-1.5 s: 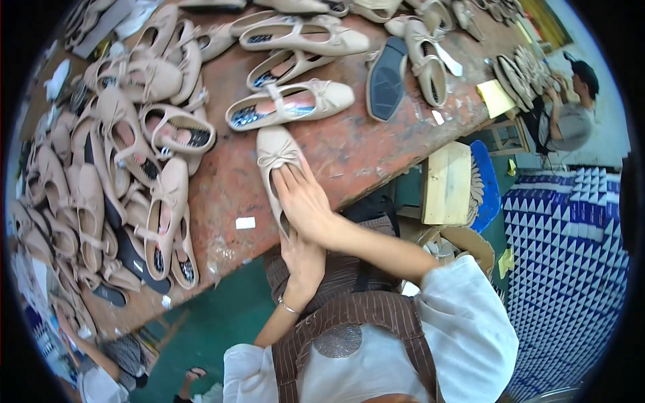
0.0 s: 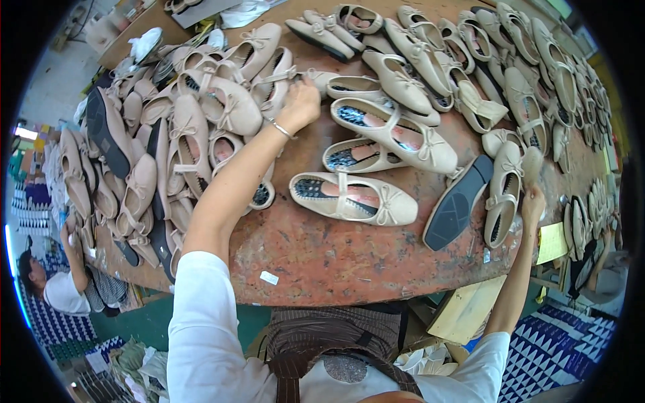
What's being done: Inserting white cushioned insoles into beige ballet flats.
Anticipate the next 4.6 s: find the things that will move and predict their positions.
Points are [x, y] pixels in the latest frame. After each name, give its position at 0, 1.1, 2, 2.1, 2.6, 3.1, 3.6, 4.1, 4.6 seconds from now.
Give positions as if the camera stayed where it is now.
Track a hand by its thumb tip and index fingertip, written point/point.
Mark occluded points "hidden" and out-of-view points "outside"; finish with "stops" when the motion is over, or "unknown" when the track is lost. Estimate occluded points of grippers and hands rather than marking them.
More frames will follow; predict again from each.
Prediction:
beige ballet flat: [314, 83] [313, 285] [295, 276] [293, 275] [293, 277] [295, 279] [316, 292] [321, 293] [326, 285]
cushioned insole: [531, 166] [387, 288] [313, 275] [313, 272] [315, 275] [314, 271] [330, 278] [332, 284] [336, 273]
left hand: [309, 100]/[305, 84] [294, 288]/[290, 277] [285, 286]/[260, 257] [284, 283]/[261, 258] [275, 263]/[265, 258] [266, 255]/[262, 257] [315, 304]/[301, 304] [329, 264]/[324, 256] [337, 253]/[324, 248]
right hand: [532, 188]/[533, 188] [384, 297]/[381, 278] [301, 283]/[295, 278] [300, 279]/[291, 274] [303, 283]/[290, 274] [316, 291]/[301, 277] [341, 259]/[356, 234] [362, 267]/[360, 262] [351, 257]/[360, 257]

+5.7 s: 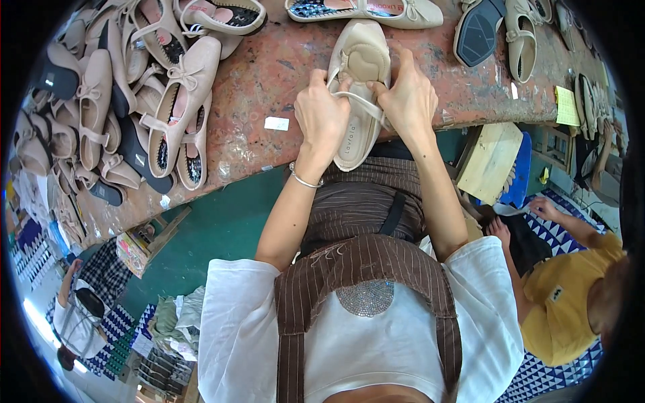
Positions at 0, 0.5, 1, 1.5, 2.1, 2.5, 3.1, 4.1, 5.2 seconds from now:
beige ballet flat: [358, 96] [359, 88] [357, 79] [362, 76] [262, 99] hidden hidden hidden hidden
cushioned insole: [360, 96] [355, 108] hidden hidden hidden hidden hidden hidden hidden
beige ballet flat: [182, 104] [182, 104] [182, 104] [182, 104] [182, 104] [182, 104] [182, 108] outside outside
beige ballet flat: [195, 149] [195, 149] [195, 149] [195, 149] [195, 149] [195, 149] [195, 149] [195, 149] [193, 3]
left hand: [347, 83]/[329, 81] [367, 164]/[365, 136] [369, 167]/[368, 142] [372, 162]/[372, 139] [280, 145]/[280, 132] unknown
right hand: [375, 77]/[396, 51] [364, 123]/[357, 87] [360, 109]/[359, 77] [367, 90]/[365, 67] [383, 63]/[360, 42] [311, 94]/[292, 84] [244, 109]/[200, 87] outside outside

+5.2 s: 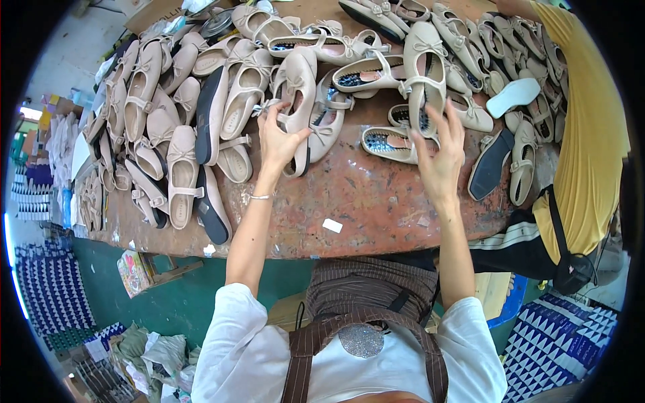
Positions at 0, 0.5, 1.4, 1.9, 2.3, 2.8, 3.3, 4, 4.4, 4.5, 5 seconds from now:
beige ballet flat: [296, 101] [388, 53] hidden hidden hidden hidden hidden hidden hidden hidden hidden
cardboard box of insoles: [287, 310] hidden hidden hidden hidden [293, 365] [303, 377] [260, 362] [261, 336] [265, 336] [264, 351]
beige ballet flat with dark sole: hidden hidden hidden hidden hidden [247, 248] [247, 248] [247, 248] [247, 248] [246, 248] [215, 288]
left hand: [310, 131]/[288, 104] [400, 94]/[365, 49] [418, 224]/[441, 188] [430, 169]/[435, 146] [332, 104]/[284, 60] [328, 307]/[315, 303] [315, 312]/[301, 315] [279, 327]/[278, 331] [297, 339]/[303, 343] [299, 339]/[306, 345] [312, 329]/[321, 333]
right hand: [416, 136]/[432, 109] [419, 166]/[422, 153] [405, 214]/[412, 191] [402, 224]/[401, 210] [407, 223]/[403, 207] [348, 221]/[340, 210] [343, 217]/[335, 206] [269, 265]/[259, 262] [271, 248]/[254, 232] [267, 243]/[251, 230] [224, 279]/[233, 277]

